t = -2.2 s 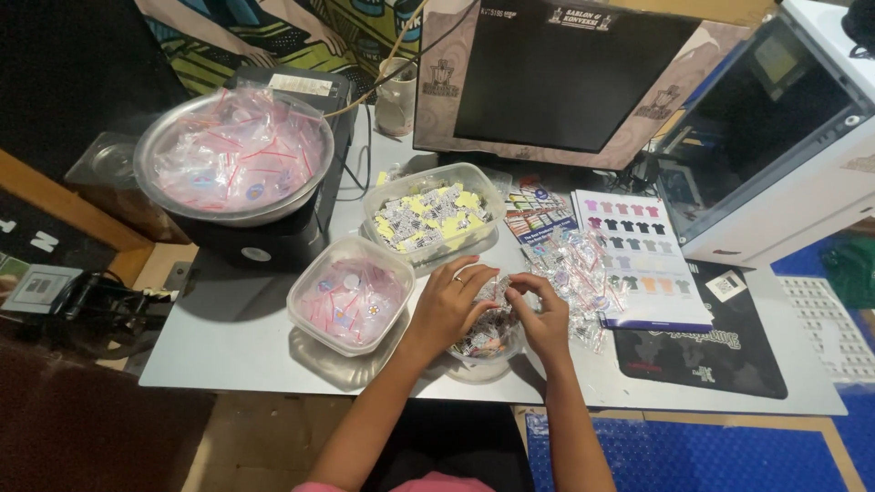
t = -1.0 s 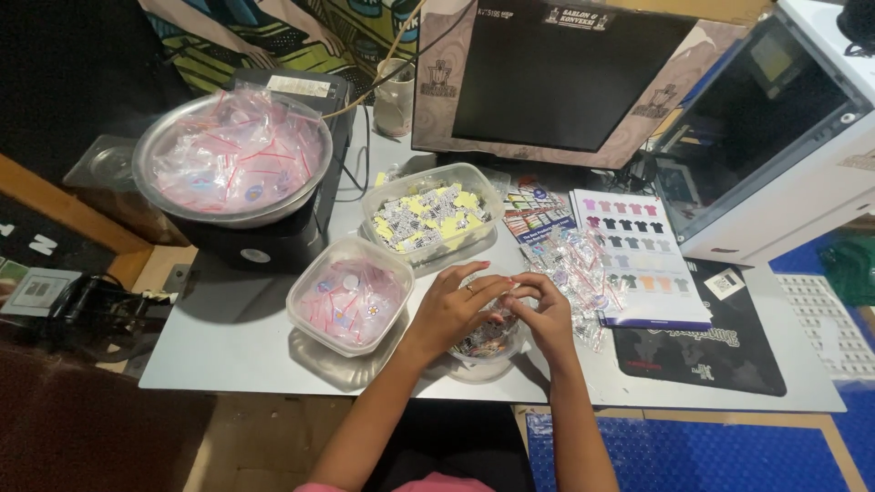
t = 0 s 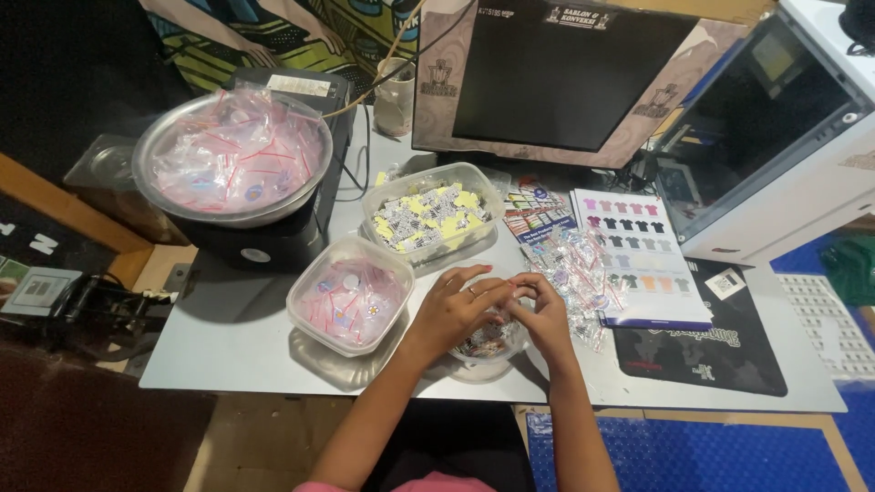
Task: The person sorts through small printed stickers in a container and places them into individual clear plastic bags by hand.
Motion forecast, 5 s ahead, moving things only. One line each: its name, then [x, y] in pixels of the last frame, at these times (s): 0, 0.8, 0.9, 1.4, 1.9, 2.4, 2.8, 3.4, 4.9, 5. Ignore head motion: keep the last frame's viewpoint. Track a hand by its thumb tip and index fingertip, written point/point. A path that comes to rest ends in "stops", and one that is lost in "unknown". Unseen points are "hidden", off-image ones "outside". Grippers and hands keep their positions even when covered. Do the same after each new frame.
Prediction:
small clear zip bag with red seal: [506, 302] [496, 304] [496, 304] [496, 305] [515, 305] [502, 302] [487, 294] [489, 292] [497, 292] [496, 292]
left hand: [505, 319]/[510, 288] [488, 292]/[486, 257] [491, 296]/[486, 258] [492, 295]/[483, 256] [512, 332]/[518, 298] [506, 318]/[504, 283] [495, 306]/[490, 265] [500, 308]/[489, 265] [500, 306]/[492, 272] [500, 307]/[493, 273]
right hand: [499, 304]/[508, 281] [497, 305]/[510, 277] [500, 305]/[511, 279] [496, 305]/[510, 280] [501, 311]/[508, 284] [502, 303]/[507, 281] [505, 305]/[495, 302] [494, 311]/[498, 307] [514, 288]/[522, 286] [507, 294]/[518, 283]

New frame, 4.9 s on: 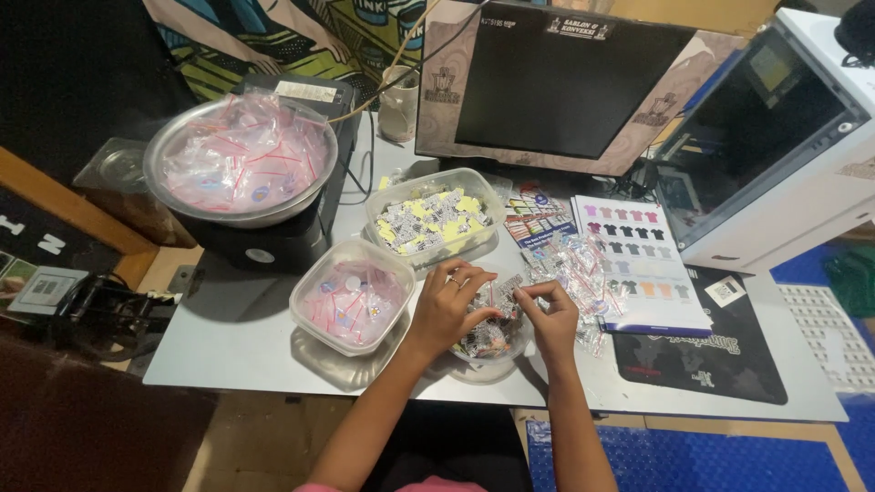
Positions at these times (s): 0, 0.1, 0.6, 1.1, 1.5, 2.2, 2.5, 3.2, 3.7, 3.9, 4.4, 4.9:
small clear zip bag with red seal: [498, 295] [496, 295] [498, 305] [501, 308] [499, 307] [495, 304] [496, 302] [495, 303] [494, 303] [501, 301] [502, 307] [481, 288]
left hand: [500, 309]/[492, 275] [500, 310]/[494, 276] [504, 321]/[500, 289] [508, 328]/[505, 295] [508, 324]/[503, 289] [491, 294]/[487, 257] [482, 287]/[479, 257] [484, 288]/[476, 258] [486, 287]/[482, 264] [497, 295]/[497, 264] [505, 325]/[506, 294] [490, 293]/[480, 259]
right hand: [514, 291]/[523, 289] [507, 297]/[518, 287] [501, 308]/[505, 299] [499, 308]/[510, 287] [501, 306]/[507, 284] [503, 302]/[517, 279] [512, 295]/[527, 276] [506, 300]/[518, 279] [501, 302]/[512, 283] [507, 297]/[518, 280] [497, 309]/[506, 284] [493, 302]/[490, 293]

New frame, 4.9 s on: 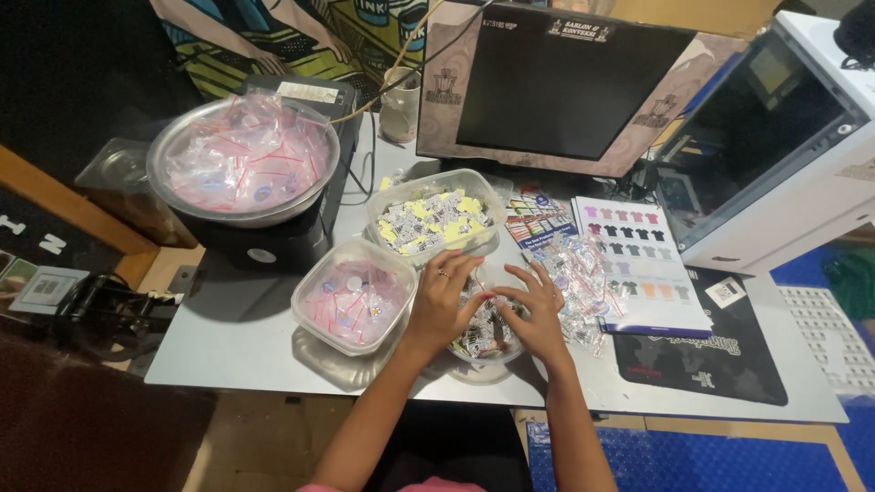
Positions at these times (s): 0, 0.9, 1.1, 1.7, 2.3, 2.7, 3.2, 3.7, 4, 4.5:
small clear zip bag with red seal: [483, 288] [483, 294] [487, 297] [487, 299] [487, 300] [487, 305] [487, 306] [493, 311] [486, 305] [486, 305]
left hand: [492, 293]/[482, 260] [486, 305]/[478, 272] [487, 308]/[480, 277] [486, 309]/[480, 278] [486, 310]/[483, 281] [487, 315]/[486, 290] [487, 315]/[484, 288] [491, 325]/[494, 298] [471, 296]/[480, 274] [471, 295]/[477, 271]
right hand: [495, 302]/[492, 294] [493, 302]/[503, 299] [505, 295]/[514, 294] [506, 296]/[512, 292] [499, 302]/[503, 296] [497, 308]/[497, 304] [494, 309]/[494, 304] [492, 310]/[495, 295] [501, 304]/[503, 297] [499, 305]/[508, 295]

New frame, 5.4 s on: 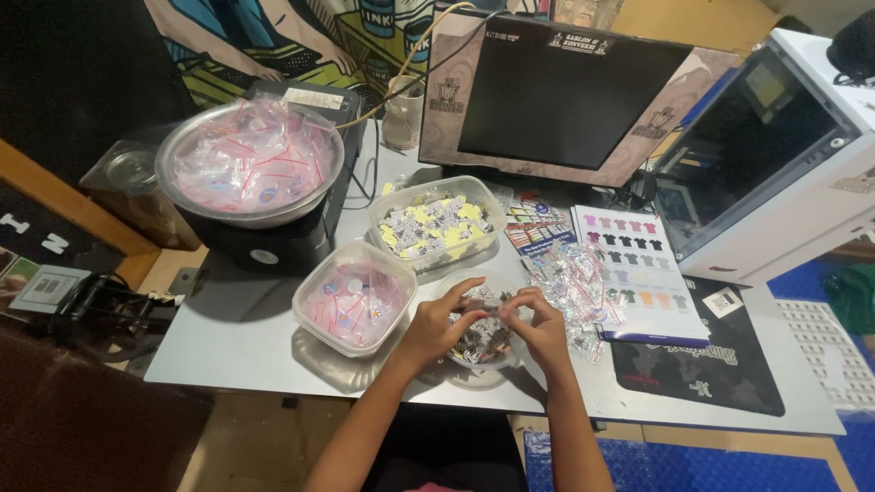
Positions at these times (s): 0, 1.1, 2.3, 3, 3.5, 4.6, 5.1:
left hand: [483, 314]/[484, 282] [485, 316]/[490, 298] [495, 340]/[499, 310] [486, 311]/[475, 275] [486, 314]/[480, 281] [487, 325]/[492, 298] [490, 330]/[497, 307]

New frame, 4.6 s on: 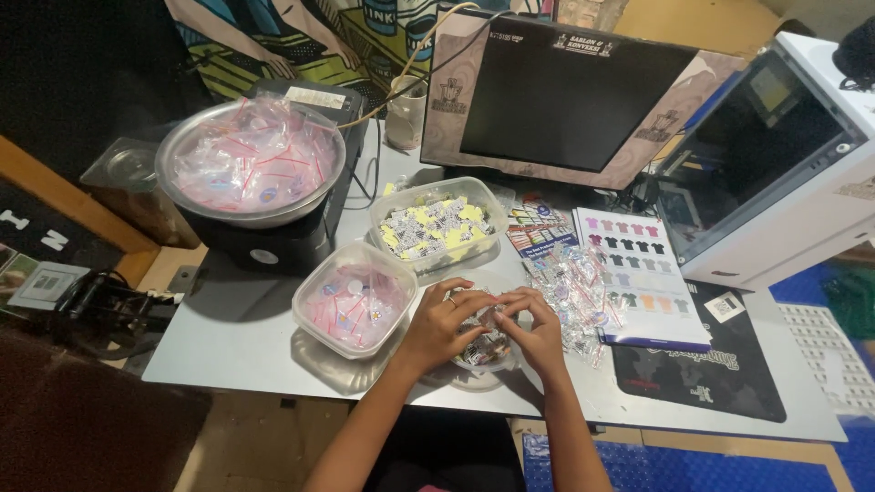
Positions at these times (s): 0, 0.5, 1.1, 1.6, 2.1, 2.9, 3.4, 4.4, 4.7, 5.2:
left hand: [488, 329]/[494, 302] [491, 333]/[499, 311] [497, 327]/[496, 287] [477, 309]/[474, 270] [479, 310]/[477, 274] [474, 307]/[469, 270] [476, 308]/[467, 265] [481, 310]/[472, 275] [478, 306]/[479, 292] [478, 301]/[481, 291]
right hand: [492, 316]/[501, 316] [498, 320]/[516, 308] [499, 318]/[510, 297] [499, 316]/[511, 298] [495, 317]/[505, 303] stops

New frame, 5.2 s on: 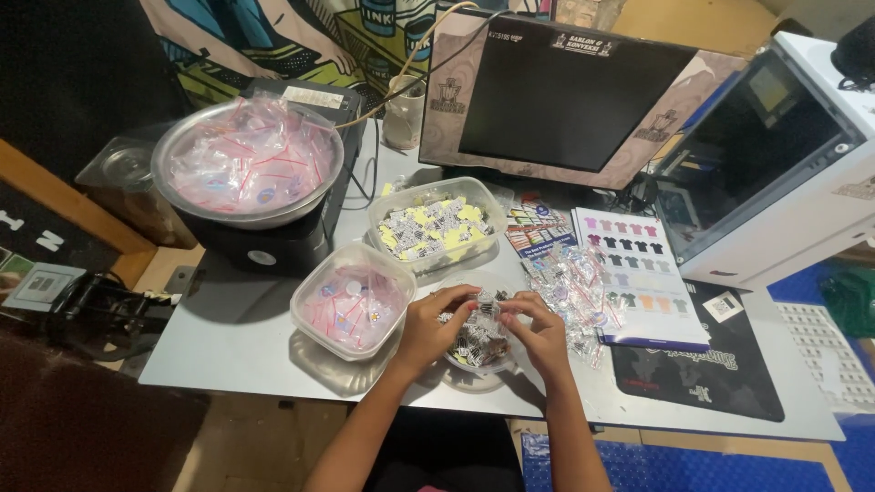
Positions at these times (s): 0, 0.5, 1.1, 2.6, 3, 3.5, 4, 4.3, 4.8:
left hand: [477, 302]/[480, 291] [479, 308]/[481, 300] [491, 318]/[486, 288] [482, 310]/[469, 277] [481, 313]/[469, 279] [486, 325]/[484, 294] [486, 325]/[488, 296] [487, 328]/[491, 300] [488, 331]/[495, 307]
right hand: [500, 319]/[500, 305] [497, 321]/[498, 314] [506, 309]/[509, 302] [491, 314]/[495, 314] [496, 307]/[491, 305] [511, 301]/[512, 297] [499, 309]/[501, 309] [491, 313]/[500, 312] [491, 319]/[496, 309]

